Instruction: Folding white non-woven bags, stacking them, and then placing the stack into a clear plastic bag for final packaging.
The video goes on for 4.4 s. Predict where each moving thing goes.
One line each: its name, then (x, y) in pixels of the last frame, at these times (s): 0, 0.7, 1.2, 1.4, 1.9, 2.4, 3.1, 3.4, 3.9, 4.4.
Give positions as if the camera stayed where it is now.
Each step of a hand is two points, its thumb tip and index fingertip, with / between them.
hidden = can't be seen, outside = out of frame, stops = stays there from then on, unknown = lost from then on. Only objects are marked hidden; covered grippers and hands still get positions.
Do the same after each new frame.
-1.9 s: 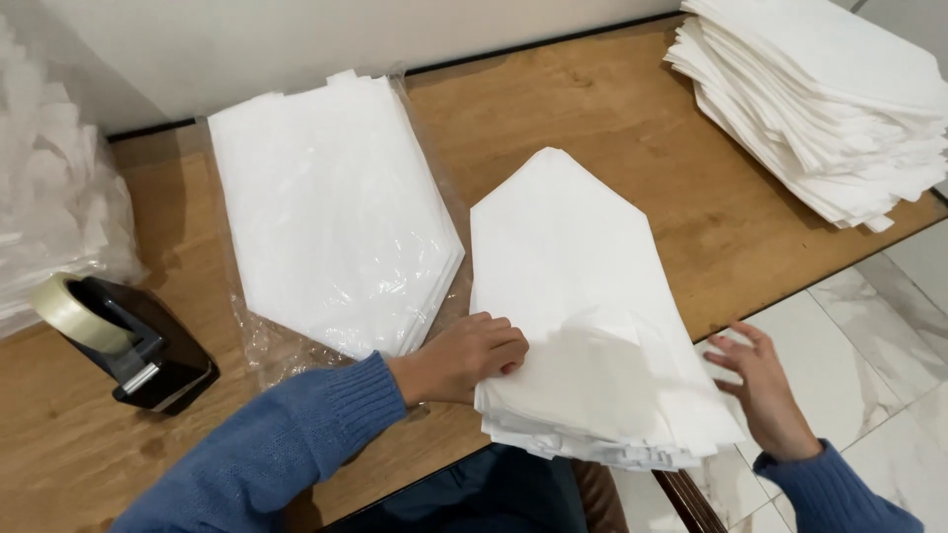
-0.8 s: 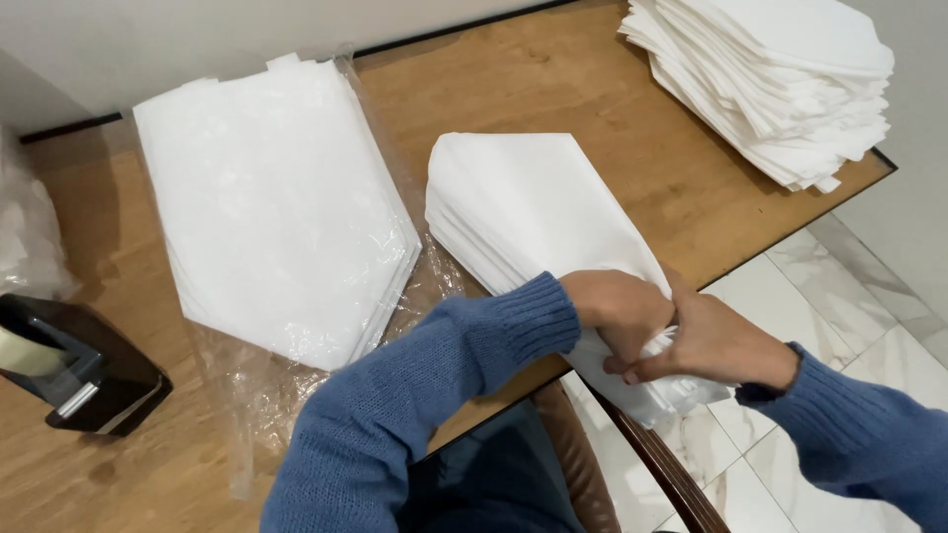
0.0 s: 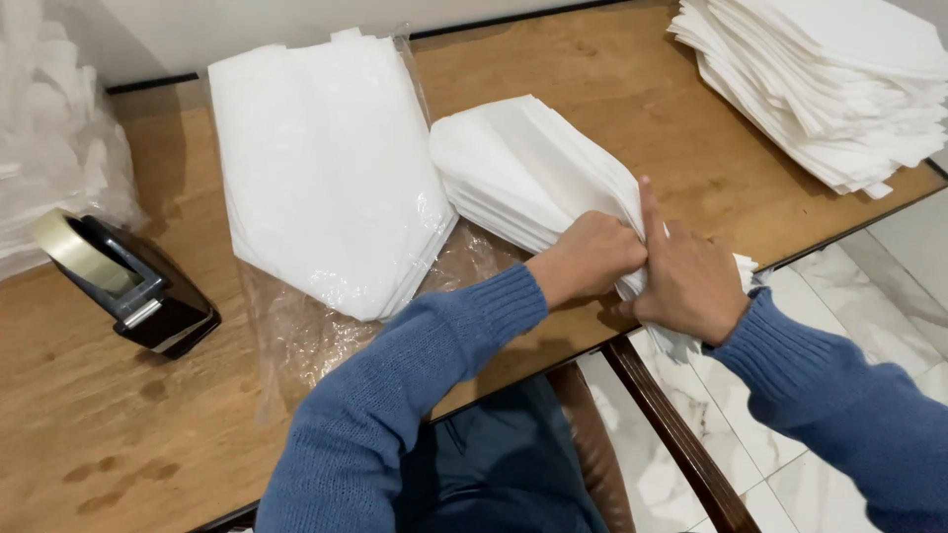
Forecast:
stack of white non-woven bags: (570, 204) (655, 257) (616, 372) (573, 392) (519, 292) (405, 152) (385, 159) (380, 163) (388, 184) (397, 179)
clear plastic bag with white bags inside: (333, 192) (343, 195) (340, 175) (349, 174) (367, 194) (381, 186) (369, 182) (365, 185) (375, 200) (384, 195)
left hand: (607, 268)/(622, 262) (382, 343)/(379, 313) (364, 190)/(372, 205) (394, 170)/(392, 196) (547, 185)/(545, 200) (577, 207)/(564, 231) (539, 215)/(527, 196) (524, 208)/(518, 202) (534, 259)/(528, 263) (531, 277)/(521, 267)
right hand: (613, 319)/(643, 184) (729, 348)/(753, 269) (762, 488)/(736, 382) (718, 497)/(679, 390) (601, 359)/(600, 259) (442, 206)/(456, 112) (433, 140)/(445, 101) (470, 175)/(458, 142) (437, 221)/(404, 183) (507, 268)/(469, 214)

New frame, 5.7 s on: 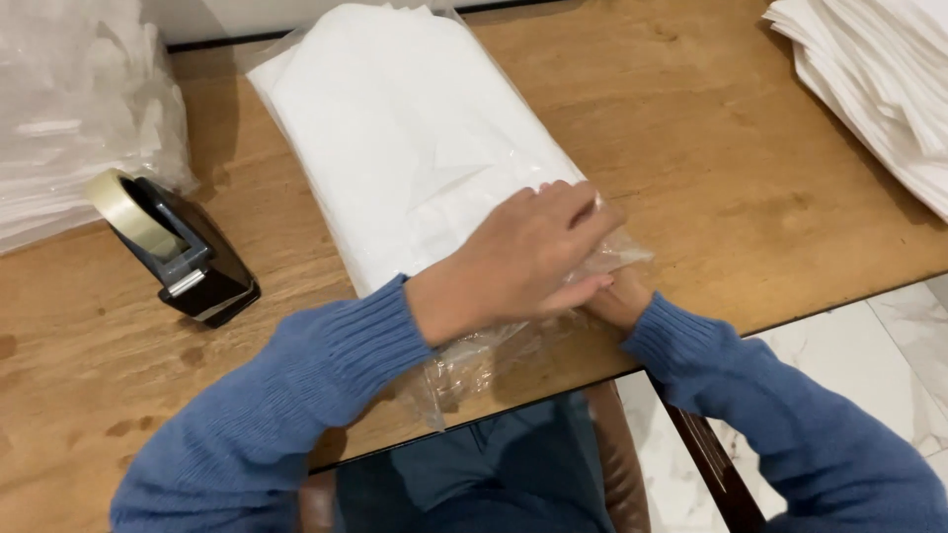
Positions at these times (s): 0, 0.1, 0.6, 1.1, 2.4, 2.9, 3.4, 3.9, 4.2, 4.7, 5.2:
stack of white non-woven bags: (437, 155) (437, 162) (426, 174) (426, 174) (426, 174) (426, 174) (405, 180) (400, 178) (409, 180) (420, 194) (420, 194)
clear plastic bag with white bags inside: (434, 175) (434, 176) (446, 184) (430, 188) (432, 181) (424, 184) (410, 185) (402, 187) (408, 190) (413, 211) (408, 217)
left hand: (607, 291)/(607, 232) (576, 328)/(584, 228) (510, 351)/(517, 343) (405, 407)/(435, 381) (438, 363)/(438, 355) (408, 361)/(404, 360) (357, 324)/(360, 324) (355, 348)/(362, 342) (359, 339)/(364, 334) (395, 427)/(355, 383) (312, 442)/(296, 410)
right hand: (549, 291)/(531, 265) (572, 317)/(554, 297) (587, 297)/(581, 296) (479, 345)/(463, 335) (584, 314)/(558, 299) (572, 319)/(558, 307) (550, 282)/(546, 290) (536, 296)/(524, 297) (545, 317)/(540, 302) (491, 402)/(495, 371) (414, 392)/(395, 393)

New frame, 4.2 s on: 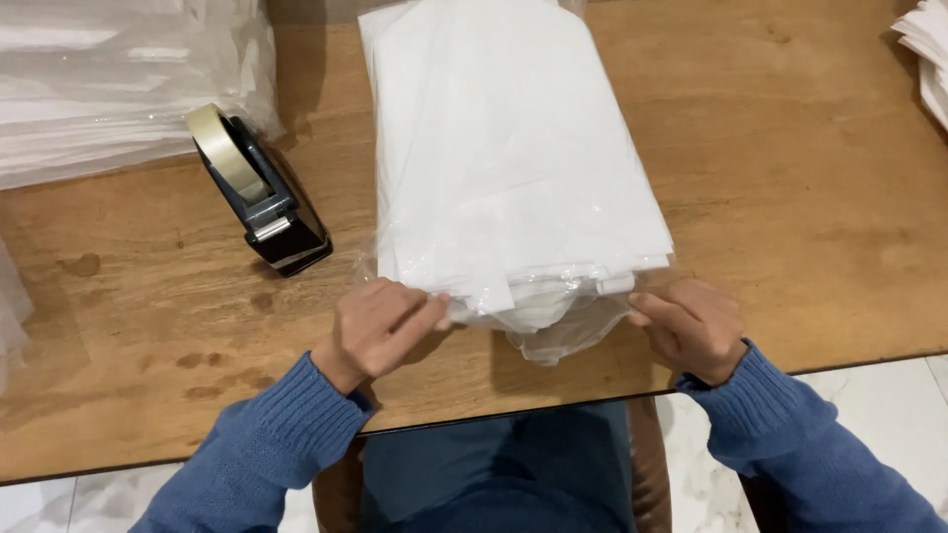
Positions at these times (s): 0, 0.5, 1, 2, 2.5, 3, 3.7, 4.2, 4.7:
stack of white non-woven bags: (511, 155) (514, 172) (514, 172) (514, 172) (514, 172) (514, 172) (514, 172) (528, 189) (552, 212)
clear plastic bag with white bags inside: (511, 166) (516, 188) (513, 194) (510, 195) (516, 192) (517, 192) (515, 195) (534, 217) (559, 240)
left hand: (443, 313)/(445, 308) (464, 407)/(430, 356) (382, 408)/(373, 374) (492, 430)/(481, 366) (506, 429)/(478, 374) (472, 445)/(483, 361) (465, 384)/(463, 375) (477, 371)/(481, 383) (539, 417)/(527, 432)
right hand: (629, 319)/(625, 302) (571, 399)/(579, 368) (488, 375)/(474, 373) (550, 445)/(523, 400) (670, 356)/(653, 346) (648, 354)/(635, 341) (648, 360)/(619, 340) (760, 325)/(716, 310) (840, 325)/(777, 295)

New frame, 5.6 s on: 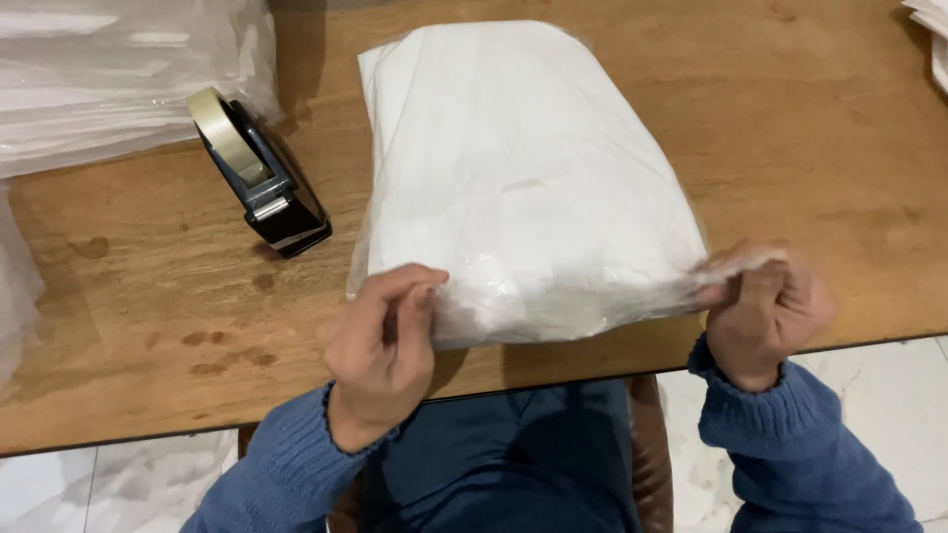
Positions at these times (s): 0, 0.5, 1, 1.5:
stack of white non-woven bags: (526, 185) (506, 119) (507, 110) (502, 110)
clear plastic bag with white bags inside: (526, 192) (504, 126) (502, 115) (491, 110)
left hand: (425, 295)/(440, 281) (430, 189)/(443, 193) (425, 186)/(440, 191) (426, 238)/(397, 206)
right hand: (773, 260)/(719, 276) (633, 183)/(635, 171) (471, 199)/(482, 194) (469, 182)/(471, 188)

